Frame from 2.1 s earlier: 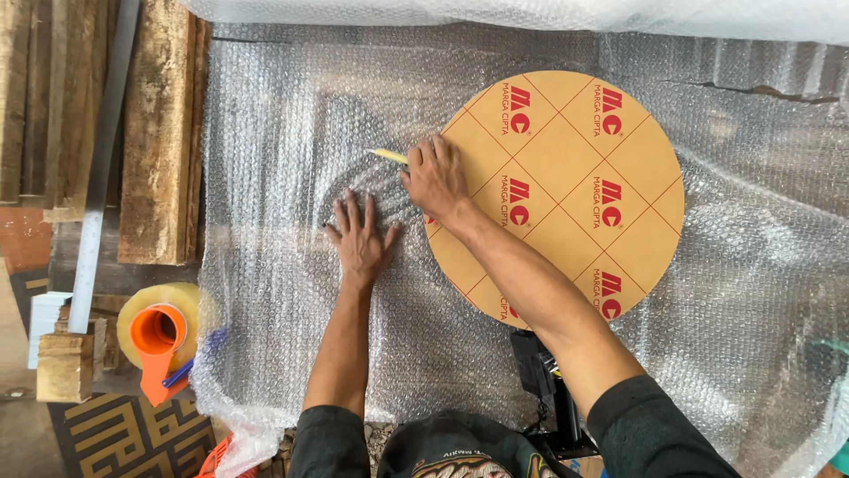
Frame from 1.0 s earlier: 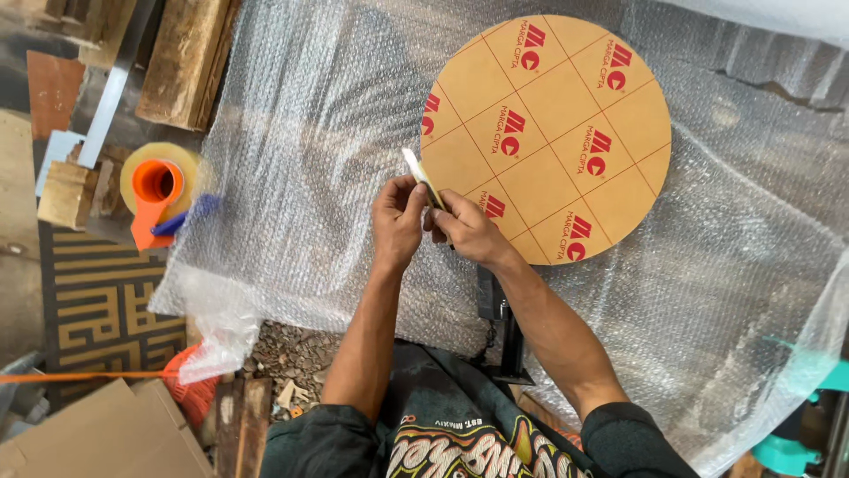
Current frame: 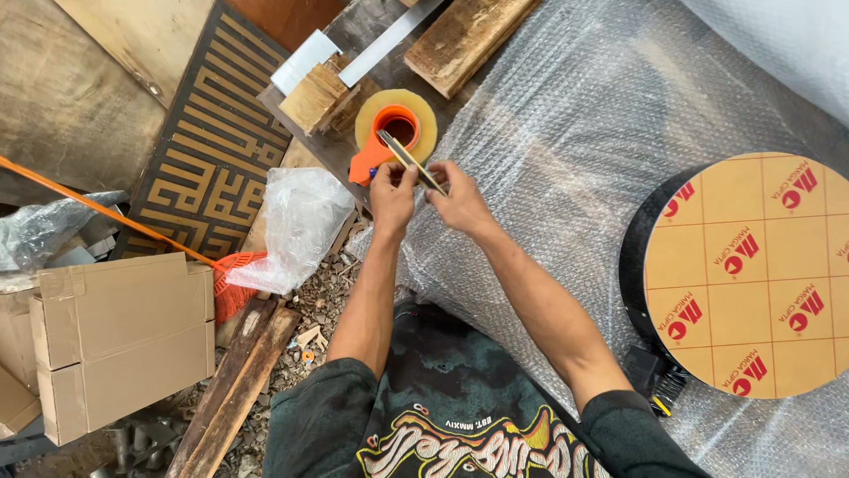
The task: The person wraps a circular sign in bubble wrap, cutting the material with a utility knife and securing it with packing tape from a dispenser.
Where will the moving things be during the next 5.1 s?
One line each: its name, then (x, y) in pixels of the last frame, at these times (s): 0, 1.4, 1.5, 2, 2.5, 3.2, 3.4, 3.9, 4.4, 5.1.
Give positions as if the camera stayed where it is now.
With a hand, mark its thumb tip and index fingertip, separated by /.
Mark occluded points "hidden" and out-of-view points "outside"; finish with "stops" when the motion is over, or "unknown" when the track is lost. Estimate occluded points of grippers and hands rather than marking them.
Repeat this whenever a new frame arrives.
yellow utility knife: (411, 162) (392, 128) stops
bubble wrap sheet: (617, 252) (662, 328) (667, 331) (676, 362) (674, 351) (705, 349) (704, 349) (694, 345) (696, 346) (698, 360)
left hand: (416, 167)/(411, 167) (561, 274)/(584, 252) (587, 295)/(611, 275) (705, 313)/(705, 291) (718, 290)/(732, 274) (809, 346)/(830, 352) (794, 330)/(797, 330) (727, 367)/(727, 317) (707, 348)/(712, 300) (720, 238)/(737, 208)
right hand: (426, 191)/(429, 165) (601, 189)/(608, 184) (649, 209)/(653, 204) (738, 352)/(735, 355) (734, 384)/(733, 388) (760, 325)/(769, 321) (724, 321)/(752, 312) (809, 344)/(817, 340) (726, 323)/(749, 320) (718, 273)/(737, 267)

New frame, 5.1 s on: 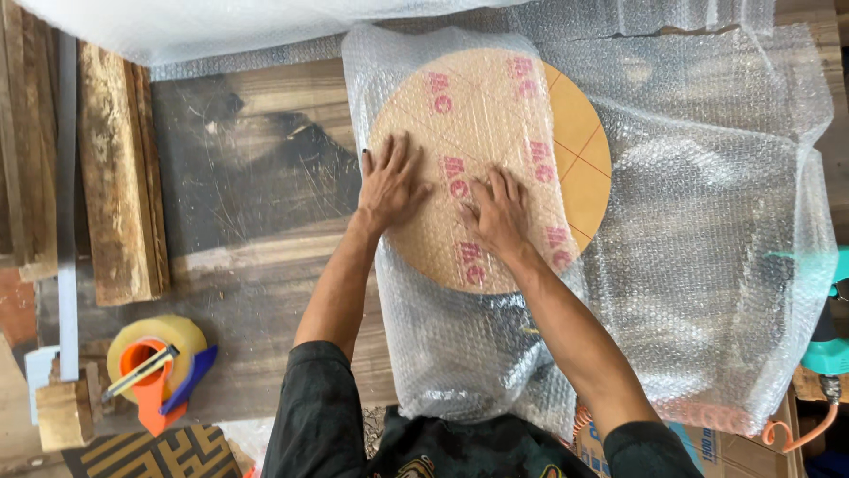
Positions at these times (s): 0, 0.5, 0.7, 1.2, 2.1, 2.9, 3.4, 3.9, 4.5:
bubble wrap sheet: (577, 219) (566, 208) (570, 208) (585, 222) (598, 272) (582, 259) (576, 247) (565, 248) (563, 281)
left hand: (432, 183)/(423, 149) (379, 103)/(344, 86) (387, 121)/(355, 110) (489, 228)/(469, 186) (529, 342)/(493, 301) (401, 284)/(364, 278) (394, 268)/(389, 274) (380, 270)/(373, 274) (463, 306)/(418, 262)
right hand: (459, 205)/(472, 181) (463, 206)/(476, 182) (466, 204)/(477, 183) (492, 217)/(508, 188) (535, 275)/(548, 224) (543, 277)/(558, 252) (498, 310)/(502, 291) (465, 294)/(470, 290) (529, 285)/(529, 289)

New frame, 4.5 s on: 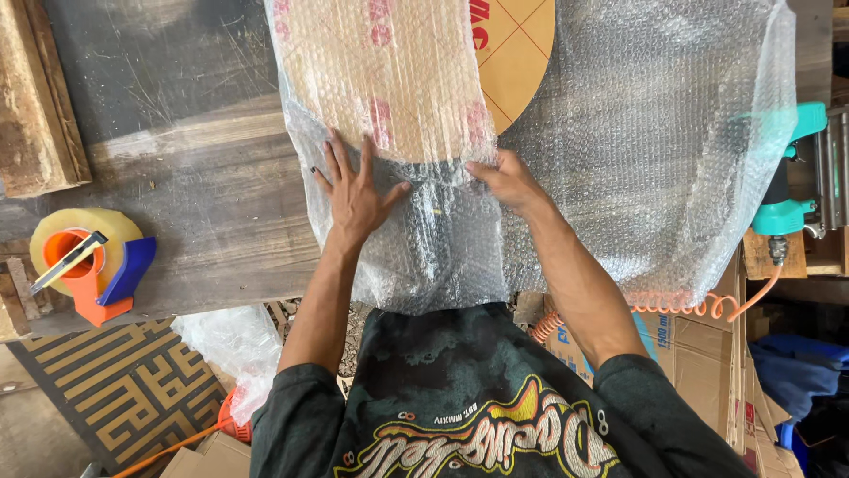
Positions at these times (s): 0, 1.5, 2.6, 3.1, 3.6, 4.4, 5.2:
bubble wrap sheet: (517, 146) (526, 138) (532, 152) (533, 156) (527, 147) (529, 149) (530, 119)
round sign with tan paper and red logos: (415, 56) (415, 56) (415, 56) (415, 56) (415, 56) (415, 56) (413, 32)
left hand: (412, 179)/(363, 132) (357, 256)/(325, 237) (365, 245)/(313, 234) (452, 241)/(404, 170) (473, 267)/(445, 256) (370, 158)/(318, 131) (359, 118)/(286, 74)
right hand: (482, 152)/(483, 160) (437, 139)/(454, 87) (449, 163)/(467, 102) (445, 159)/(465, 95) (446, 146)/(448, 107) (444, 159)/(454, 120) (478, 126)/(536, 72)

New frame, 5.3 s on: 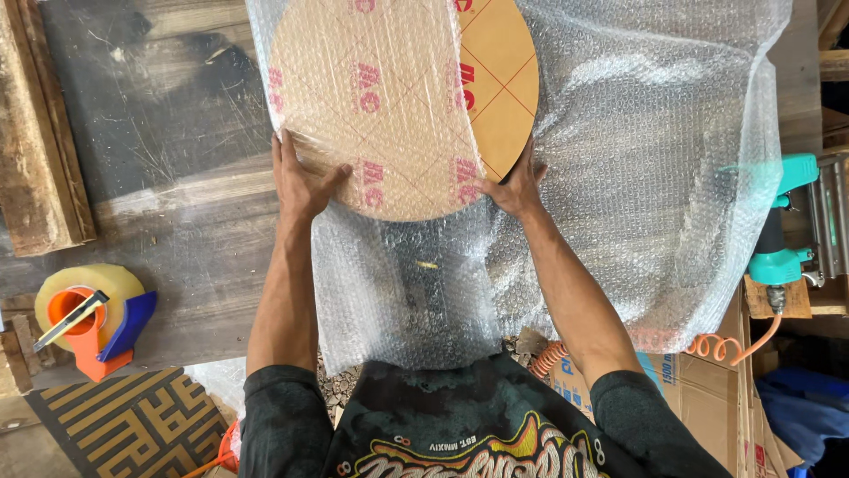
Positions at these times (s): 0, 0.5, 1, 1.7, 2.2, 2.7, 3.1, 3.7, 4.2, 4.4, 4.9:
bubble wrap sheet: (517, 166) (514, 170) (497, 148) (499, 188) (500, 203) (501, 202) (499, 206) (493, 210) (485, 206) (487, 203) (496, 186)
round sign with tan paper and red logos: (403, 93) (396, 98) (377, 68) (383, 114) (385, 141) (385, 141) (385, 141) (385, 141) (385, 141) (385, 141) (367, 105)
left hand: (350, 168)/(283, 129) (346, 175)/(281, 137) (330, 143)/(275, 98) (416, 215)/(375, 173) (487, 334)/(451, 267) (439, 298)/(437, 295) (439, 300)/(433, 297) (382, 272)/(360, 255) (400, 252)/(358, 214) (381, 215)/(332, 189) (446, 161)/(409, 114)
right hand: (467, 177)/(527, 124) (466, 183)/(522, 122) (446, 146)/(502, 86) (455, 152)/(493, 123) (456, 203)/(452, 211) (415, 234)/(422, 231) (415, 232)/(420, 228) (434, 243)/(435, 237) (439, 225)/(437, 218) (454, 208)/(452, 200) (455, 156)/(494, 110)

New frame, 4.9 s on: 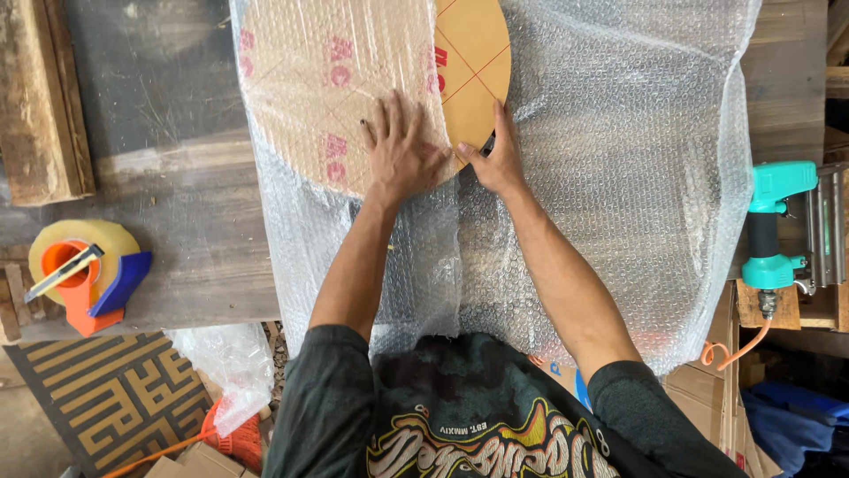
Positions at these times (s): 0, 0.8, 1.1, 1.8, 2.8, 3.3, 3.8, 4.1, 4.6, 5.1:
bubble wrap sheet: (497, 173) (523, 203) (510, 189) (474, 170) (439, 171) (398, 140) (419, 104) (414, 86) (408, 69) (396, 66)
round sign with tan paper and red logos: (375, 80) (380, 59) stops
left hand: (449, 144)/(417, 94) (475, 161)/(451, 124) (498, 143)/(470, 113) (579, 196)/(579, 167) (451, 151)/(434, 125) (426, 128)/(413, 72) (450, 86)/(418, 27) (439, 79)/(421, 4) (438, 39)/outside (418, 47)/outside
right hand: (458, 140)/(501, 97) (551, 124)/(586, 94) (686, 141)/(743, 123) (653, 161)/(659, 166) outside outside (694, 50)/(737, 31) (633, 92)/(673, 23) outside (386, 104)/(368, 17)

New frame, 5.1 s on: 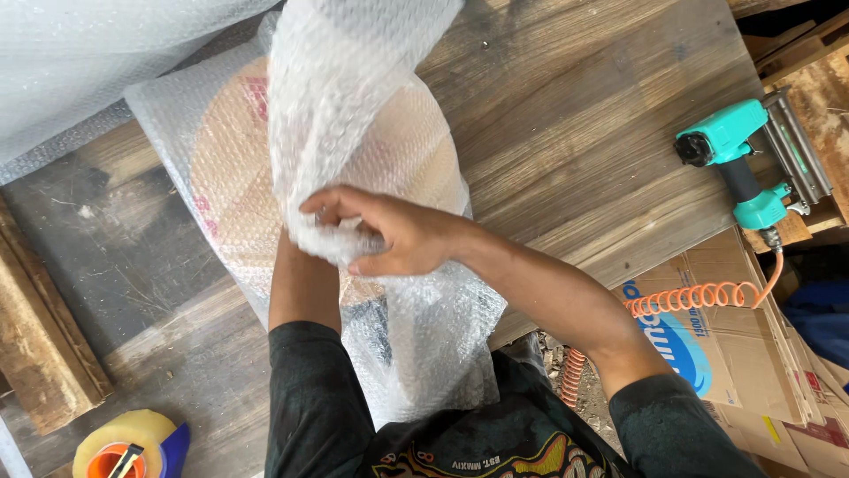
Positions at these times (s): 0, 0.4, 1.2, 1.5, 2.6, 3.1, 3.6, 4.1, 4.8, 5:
bubble wrap sheet: (345, 193) (339, 186) (344, 235) (347, 246) (369, 262) (365, 278) (369, 236) (374, 239) (351, 226) (358, 219)
round sign with tan paper and red logos: (325, 177) (325, 177) (325, 177) (325, 177) (325, 177) (325, 177) (334, 174) (333, 180) (309, 194) (304, 191)
left hand: (356, 149)/(337, 89) (348, 149)/(325, 109) (178, 267)/(231, 219) (253, 250)/(250, 246) (253, 255)/(241, 253) (255, 265)/(238, 263) (303, 231)/(263, 224) (266, 237)/(217, 240) (326, 286)/(287, 301) (319, 319)/(318, 312)
right hand: (353, 263)/(308, 204) (343, 297)/(269, 224) (285, 343)/(220, 289) (291, 354)/(231, 311) (333, 294)/(313, 250) (386, 235)/(408, 163) (414, 184)/(402, 160) (401, 192)/(441, 121) (369, 180)/(367, 101) (353, 174)/(335, 101)

